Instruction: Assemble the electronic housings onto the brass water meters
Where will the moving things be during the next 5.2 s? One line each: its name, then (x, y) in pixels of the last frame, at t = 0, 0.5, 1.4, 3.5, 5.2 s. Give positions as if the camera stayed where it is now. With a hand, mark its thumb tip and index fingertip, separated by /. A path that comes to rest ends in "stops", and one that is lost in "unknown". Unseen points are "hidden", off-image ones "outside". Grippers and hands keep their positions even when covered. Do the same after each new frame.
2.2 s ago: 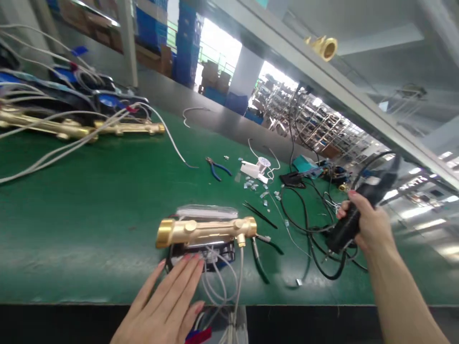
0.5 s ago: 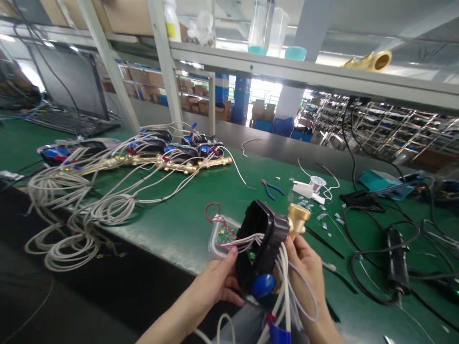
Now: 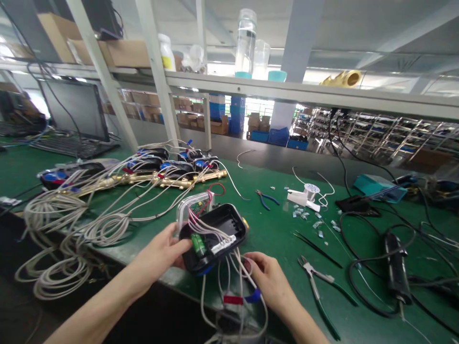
clear cover with circuit board: (195, 208) (188, 201) (269, 289) stops
black tweezers: (319, 250) (319, 250) (319, 250) (307, 301) (303, 298)
left hand: (199, 238)/(197, 226) (192, 224)/(189, 201) outside/(279, 297) (286, 320)/(288, 295) (287, 311)/(288, 290)
right hand: (245, 256)/(240, 261) (250, 254)/(245, 254) (294, 302)/(294, 287) (321, 329)/(307, 305) (322, 333)/(301, 296)

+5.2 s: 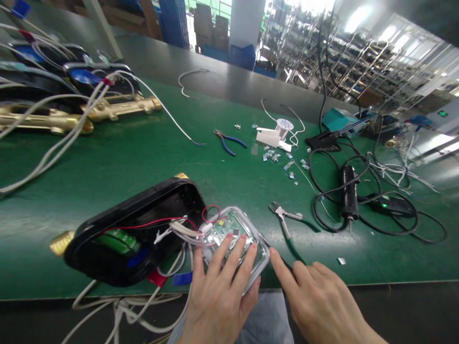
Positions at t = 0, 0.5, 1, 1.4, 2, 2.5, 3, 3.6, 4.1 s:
black tweezers: (276, 254) (265, 237) (270, 236) (265, 230) (267, 236) (266, 226) (269, 232) (264, 225) (268, 244)
left hand: (259, 272)/(259, 249) (261, 274)/(258, 248) (260, 273)/(258, 248) (259, 269)/(256, 242) (258, 271)/(257, 245) (258, 269)/(255, 243) (251, 268)/(254, 244) (258, 271)/(255, 244) (254, 288)/(254, 258)
right hand: (294, 279)/(273, 250) (289, 255)/(274, 248) (288, 253)/(269, 243) (283, 238)/(266, 237) (274, 261)/(267, 249) (283, 230)/(267, 232) (275, 255)/(267, 247) (279, 228)/(266, 231) (286, 246)/(271, 252)

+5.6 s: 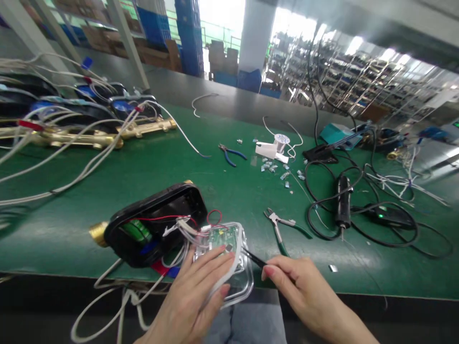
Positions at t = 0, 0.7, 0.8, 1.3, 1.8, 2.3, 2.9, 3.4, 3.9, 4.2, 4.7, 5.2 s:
clear cover with circuit board: (224, 261) (216, 258) (210, 255) (218, 253) (230, 274) (221, 276) (220, 262) (213, 269) stops
white rubber gasket ring: (224, 260) (195, 240) (189, 235) (194, 240) (183, 273) (170, 298) (134, 260) (163, 244) (167, 236) (163, 235) stops
black tweezers: (257, 260) (299, 204) stops
left hand: (225, 290)/(237, 261) (179, 263)/(203, 248) (164, 262)/(197, 245) (177, 267)/(196, 250) (173, 304)/(192, 249) (204, 223)/(182, 250) (142, 223)/(132, 256) (175, 227)/(177, 246) (122, 262)/(126, 262) (113, 250)/(113, 236) (110, 240)/(95, 239) (109, 236)/(125, 215)
right hand: (269, 270)/(269, 289) (270, 210)/(268, 203) (251, 224)/(234, 220) (233, 234)/(211, 232) (232, 278)/(214, 229) (218, 264)/(204, 229) (227, 244)/(217, 226) (211, 222)/(215, 197) (207, 209)/(211, 219) (200, 207)/(211, 222) (196, 200)/(202, 202) (194, 196)/(197, 186)

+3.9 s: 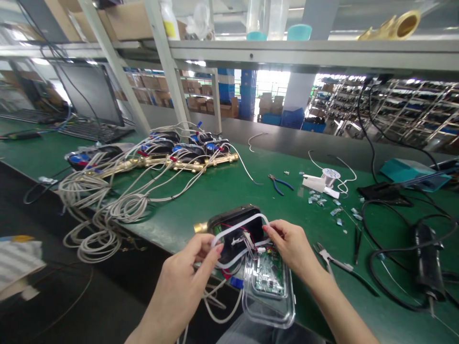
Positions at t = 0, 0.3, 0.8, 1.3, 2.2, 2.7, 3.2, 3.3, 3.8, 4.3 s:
left hand: (221, 247)/(219, 249) (217, 237)/(215, 229) (213, 231)/(205, 228) (213, 228)/(218, 217) (216, 236)/(213, 247) (216, 229)/(209, 248) (221, 217)/(218, 211) (223, 214)/(222, 211) (224, 223)/(218, 214) (224, 254)/(216, 227)
right hand: (266, 226)/(266, 236) (260, 224)/(266, 239) (259, 216)/(261, 220) (258, 213)/(259, 206) (267, 220)/(270, 227) (266, 218)/(270, 228) (263, 213)/(269, 209) (260, 212)/(266, 205) (260, 219)/(260, 212) (265, 239)/(259, 231)

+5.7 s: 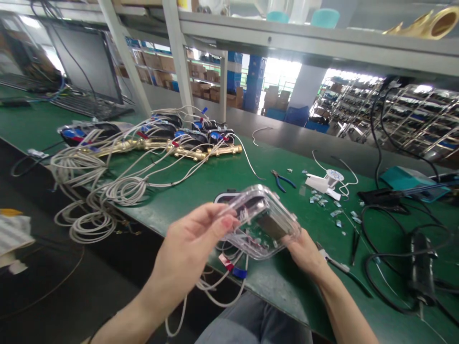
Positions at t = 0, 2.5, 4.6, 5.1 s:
brass water meter with black housing: (226, 208) (272, 243) (270, 236) (271, 237)
clear cover with circuit board: (260, 222) (314, 276) hidden hidden
white rubber gasket ring: (224, 203) (273, 246) (262, 251) (260, 253)
left hand: (232, 218)/(235, 215) (257, 227)/(264, 218) (268, 249)/(275, 237) (269, 252)/(275, 238)
right hand: (274, 232)/(271, 230) (298, 299)/(322, 234) unknown

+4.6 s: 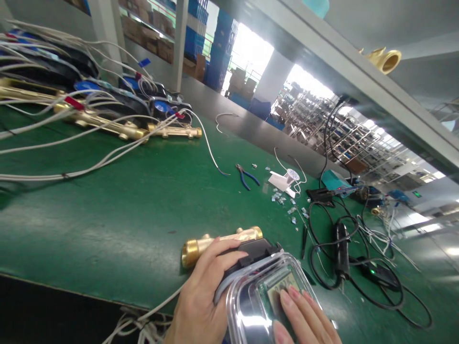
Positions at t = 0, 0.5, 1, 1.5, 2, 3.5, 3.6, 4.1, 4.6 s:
brass water meter with black housing: (240, 260) (241, 260) (232, 259) (246, 238) (266, 248) (257, 236) stops
clear cover with circuit board: hidden hidden hidden (260, 196) (273, 203) (265, 199) (265, 199) (271, 203) (266, 202)
white rubber gasket ring: (229, 285) (227, 288) (221, 266) (247, 238) (266, 250) (257, 235) stops
left hand: (236, 276)/(247, 259) (237, 278)/(247, 261) (241, 257)/(242, 245) (241, 203)/(237, 198) (239, 277)/(274, 189) (234, 256)/(263, 188) (233, 257)/(263, 189) (233, 259)/(264, 191) (235, 259)/(267, 192)

